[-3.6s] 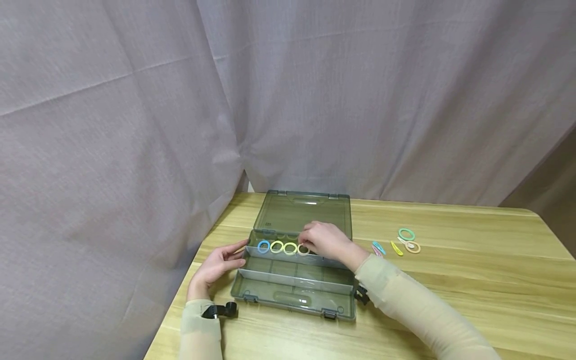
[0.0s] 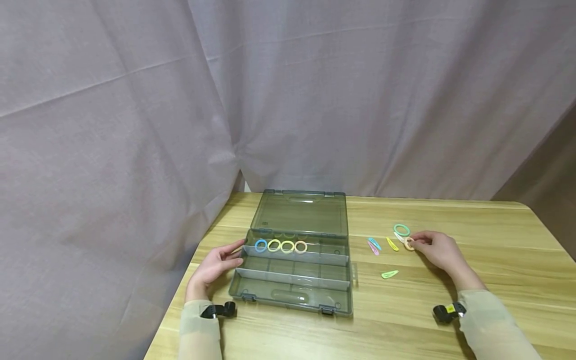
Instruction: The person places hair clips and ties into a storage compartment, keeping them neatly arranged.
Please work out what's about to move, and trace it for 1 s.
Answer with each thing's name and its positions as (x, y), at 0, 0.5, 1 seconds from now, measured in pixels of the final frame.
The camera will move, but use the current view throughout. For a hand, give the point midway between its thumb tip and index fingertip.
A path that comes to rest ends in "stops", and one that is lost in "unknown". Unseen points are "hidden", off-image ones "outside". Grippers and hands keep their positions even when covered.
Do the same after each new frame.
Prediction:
right hand: (418, 240) (406, 233) unknown

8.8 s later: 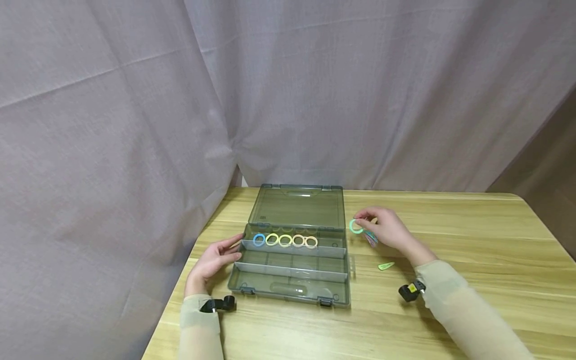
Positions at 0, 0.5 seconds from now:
green hair tie: (356, 226) (327, 240)
right hand: (364, 220) (332, 234)

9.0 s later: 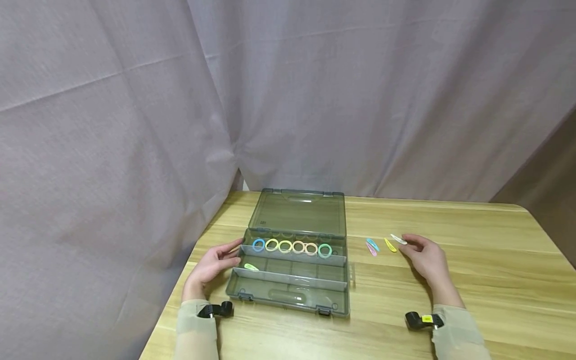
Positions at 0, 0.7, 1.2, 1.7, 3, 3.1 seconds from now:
white hair clip: (399, 239) (399, 239) (399, 239) (398, 241) (372, 230) hidden
right hand: (408, 239) (407, 238) (408, 239) (409, 241) (378, 230) unknown

